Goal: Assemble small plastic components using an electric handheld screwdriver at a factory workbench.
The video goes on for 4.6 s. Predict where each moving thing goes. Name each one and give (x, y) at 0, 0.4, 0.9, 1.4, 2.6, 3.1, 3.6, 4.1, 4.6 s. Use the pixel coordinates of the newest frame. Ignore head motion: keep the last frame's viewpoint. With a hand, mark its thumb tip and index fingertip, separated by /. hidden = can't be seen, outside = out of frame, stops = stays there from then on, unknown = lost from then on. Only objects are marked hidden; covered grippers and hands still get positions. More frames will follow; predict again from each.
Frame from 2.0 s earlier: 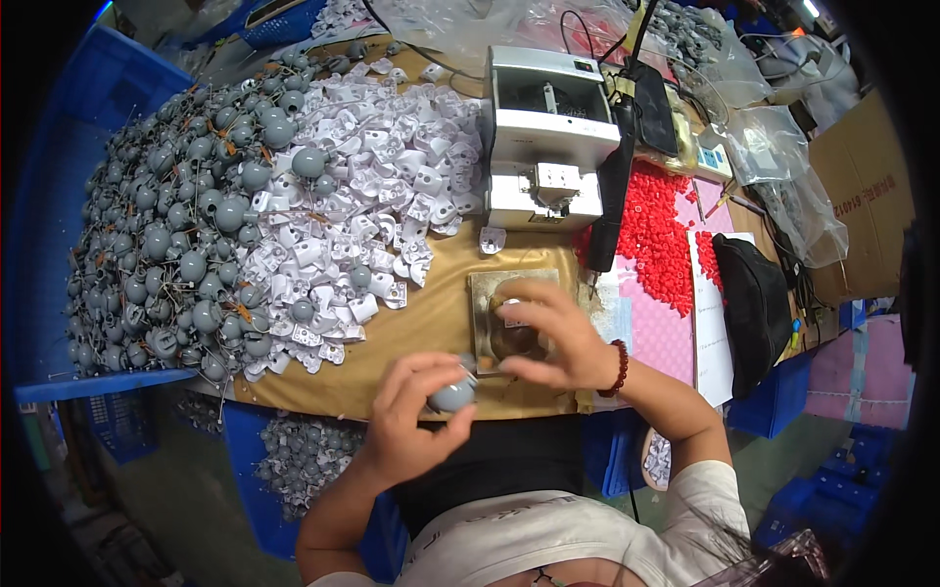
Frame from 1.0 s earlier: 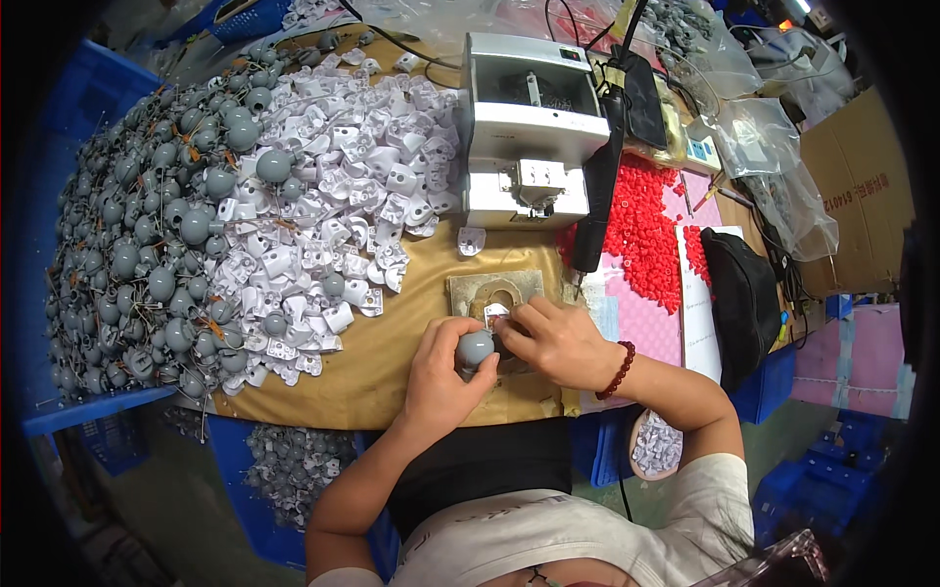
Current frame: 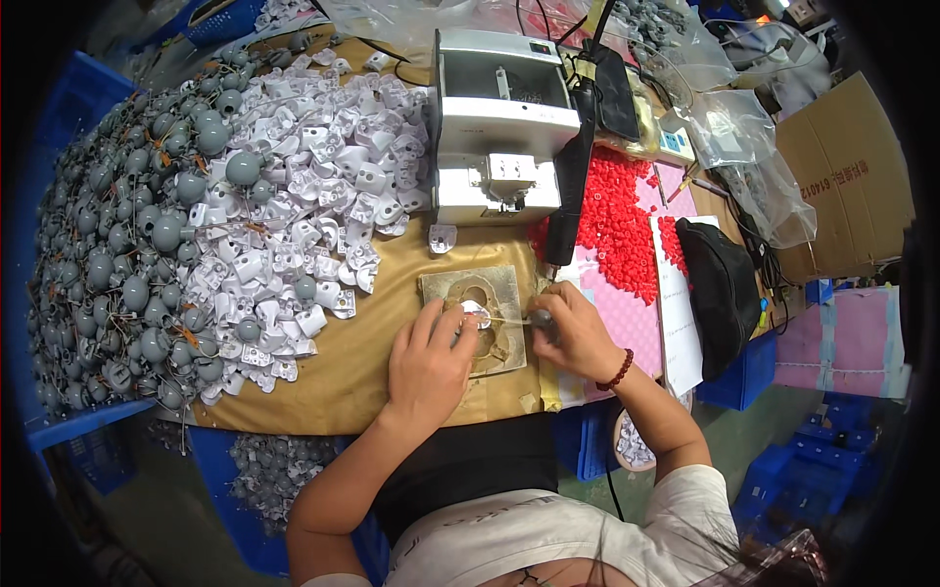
black electric screwdriver: (570, 183) (570, 183) (570, 183) (570, 183) (567, 111) (602, 215) (612, 332) (608, 334) (627, 179)
gray wired ball component: (539, 317) (544, 290) (484, 303) (478, 297) (472, 292) (476, 295) (480, 297) (479, 299) (484, 305)
left hand: (455, 352)/(473, 320) (456, 353)/(473, 320) (462, 353)/(467, 328) (471, 328)/(473, 298) stops
right hand: (540, 328)/(534, 308) (540, 302)/(522, 280) (480, 322)/(488, 301) (497, 291)/(513, 246) (491, 160)/(513, 129) (484, 282)/(527, 171) (495, 331)/(517, 258) (490, 334)/(505, 275) (608, 191)/(634, 169)

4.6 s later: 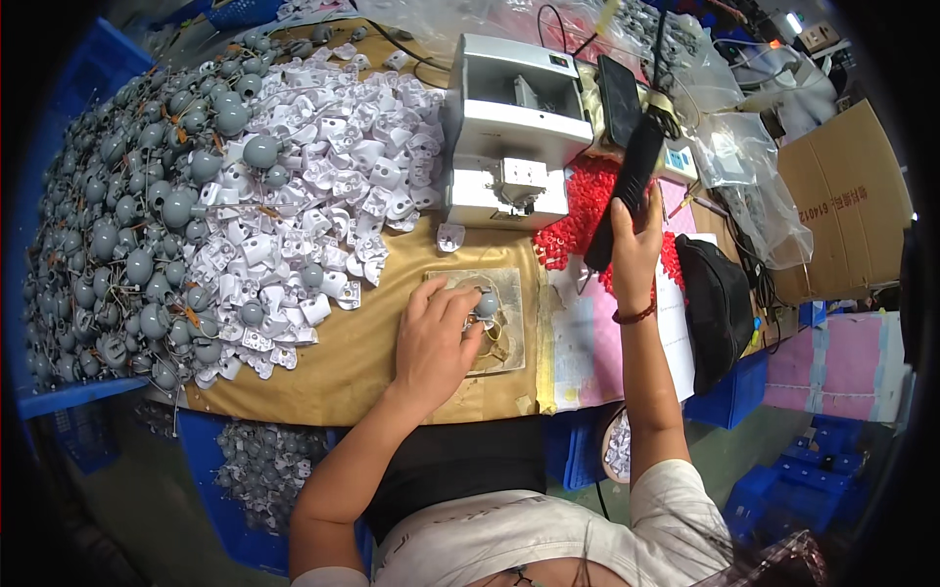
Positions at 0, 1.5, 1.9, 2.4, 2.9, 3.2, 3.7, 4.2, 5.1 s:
black electric screwdriver: (629, 191) (585, 177) stops
gray wired ball component: (260, 153) (260, 153) (260, 153) (260, 153) (260, 153) (244, 152) (216, 152) (348, 242) hidden
white plastic shell: (449, 236) (449, 236) (449, 236) (462, 276) (476, 318) (471, 313) (478, 317) (478, 317) (470, 313)
left hand: (472, 328)/(471, 298) (301, 516)/(300, 497) (410, 277)/(433, 257) (423, 260)/(432, 247) (475, 336)/(474, 300) (302, 185)/(309, 136) (221, 168)/(224, 121) (361, 261)/(376, 188) (456, 373)/(464, 364)
right hand: (610, 202)/(635, 182) (574, 268)/(573, 255) (547, 283)/(540, 268) (547, 282)/(543, 269) (512, 317)/(518, 305) (482, 332)/(479, 320) (485, 310)/(481, 285) (487, 289)/(540, 217) (494, 336)/(476, 315)

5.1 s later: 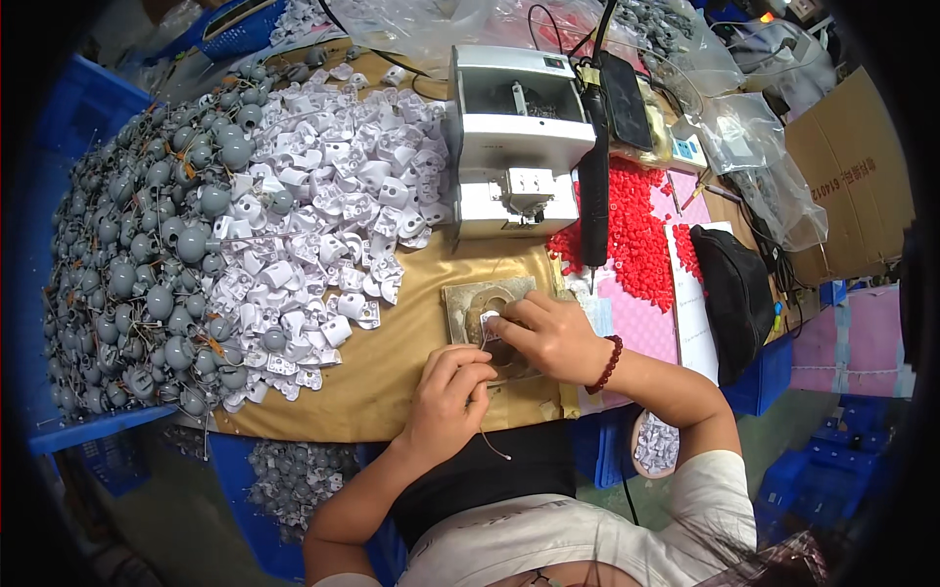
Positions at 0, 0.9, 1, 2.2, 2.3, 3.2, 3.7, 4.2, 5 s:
black electric screwdriver: (593, 183) (593, 183) (593, 183) (593, 183) (593, 183) (718, 138) (592, 128) (578, 82) (664, 179)
gray wired ball component: hidden (559, 320) (560, 321) (499, 307) (497, 307) (497, 306) (492, 308) (496, 308) (502, 310)
left hand: (480, 385)/(487, 376) (469, 359)/(488, 327) (469, 360)/(489, 327) (480, 355)/(485, 332) (485, 347)/(487, 325) (490, 337)/(490, 310) stops
right hand: (516, 346)/(496, 326) (550, 329)/(534, 306) (561, 324)/(546, 299) (502, 327)/(494, 289) (501, 328)/(494, 286) (601, 146)/(647, 80) (514, 176)/(540, 133) (510, 115)/(540, 88) (574, 217)/(609, 156)

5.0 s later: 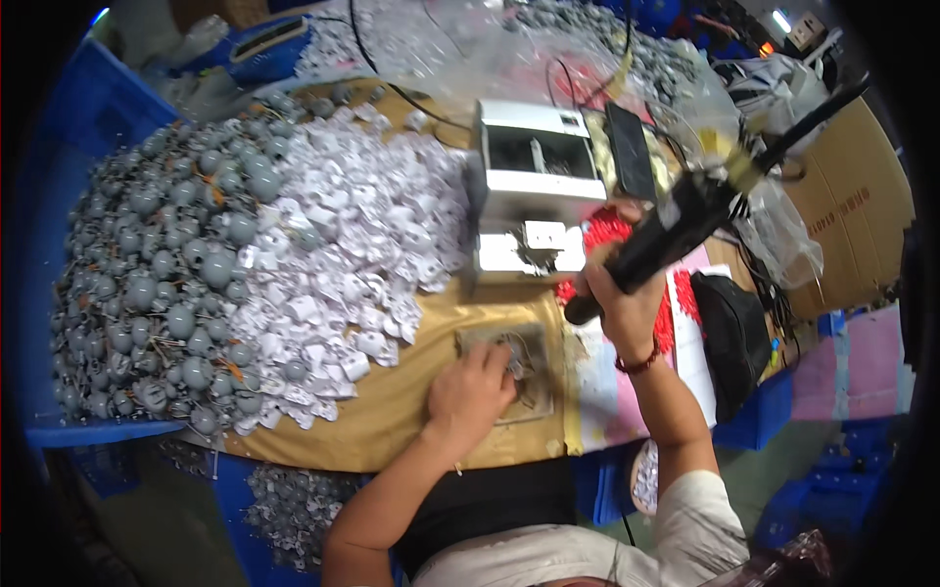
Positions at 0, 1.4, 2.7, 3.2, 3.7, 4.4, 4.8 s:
black electric screwdriver: (664, 235) (629, 264) (612, 141) (641, 266) (636, 310) (601, 390) (630, 287)
gray wired ball component: (511, 352) (511, 374) (505, 355) (506, 352) (505, 348) hidden hidden
left hand: (506, 377)/(502, 353) (503, 397)/(503, 371) (501, 380)/(497, 358) (501, 381)/(498, 354) (501, 381)/(500, 355) (505, 386)/(499, 354) (503, 376)/(497, 350)
right hand: (582, 269)/(615, 211) (554, 302)/(598, 225) (545, 172)/(573, 147) (532, 319)/(568, 222) (522, 356)/(553, 265) (523, 391)/(546, 348) (558, 318)/(578, 280)

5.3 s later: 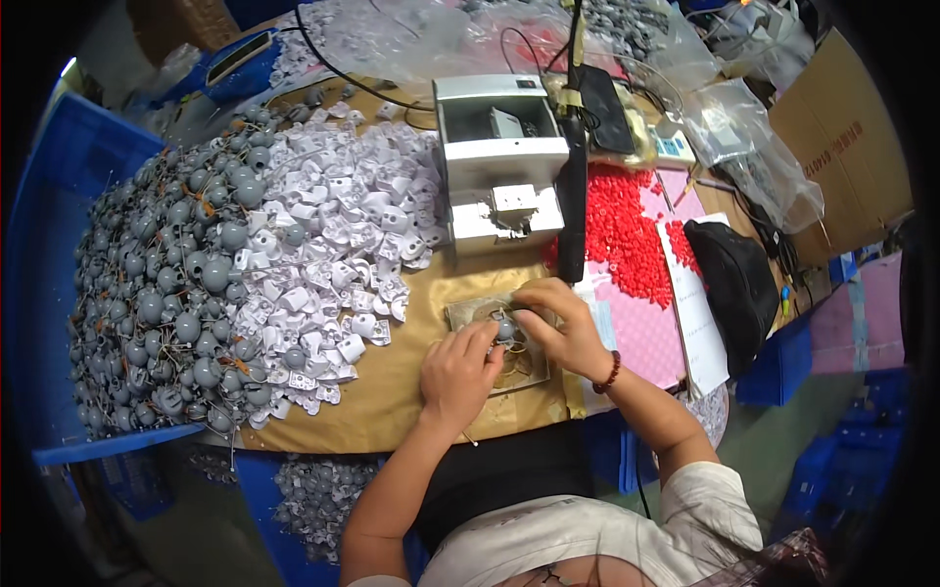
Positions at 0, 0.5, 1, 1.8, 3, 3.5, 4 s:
left hand: (496, 350)/(492, 328) (495, 351)/(491, 326) (493, 349)/(489, 326) (391, 355)/(390, 337) (389, 284)/(381, 250) (227, 193)/(229, 185) (394, 283)/(417, 251)
right hand: (527, 312)/(527, 291) (492, 286)/(486, 291) (502, 261)/(490, 268) (608, 271)/(606, 266) (508, 350)/(499, 337) (520, 331)/(514, 301) (499, 289)/(467, 273)

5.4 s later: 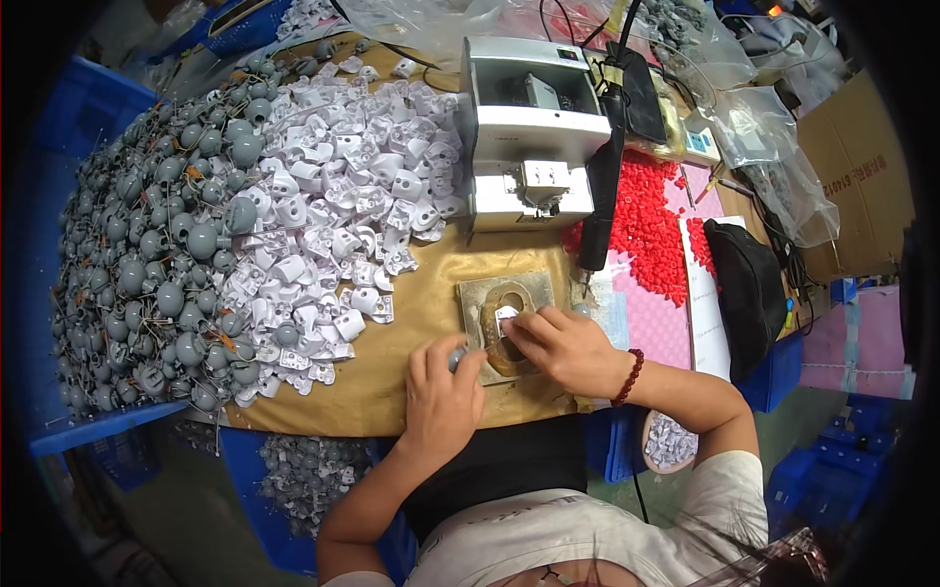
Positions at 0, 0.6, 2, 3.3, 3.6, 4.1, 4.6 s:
gray wired ball component: (458, 358) hidden (515, 302) (509, 303) (508, 310) (512, 303) (511, 302)
left hand: (471, 381)/(482, 352) (494, 354)/(505, 324) (503, 335)/(506, 300) (492, 350)/(495, 322) (499, 350)/(499, 322) (495, 353)/(492, 324) (494, 353)/(500, 321)
right hand: (535, 358)/(512, 331) (566, 327)/(565, 304) (514, 321)/(520, 283) (512, 329)/(494, 295) (519, 335)/(497, 302) (525, 336)/(500, 315) (541, 331)/(501, 320)

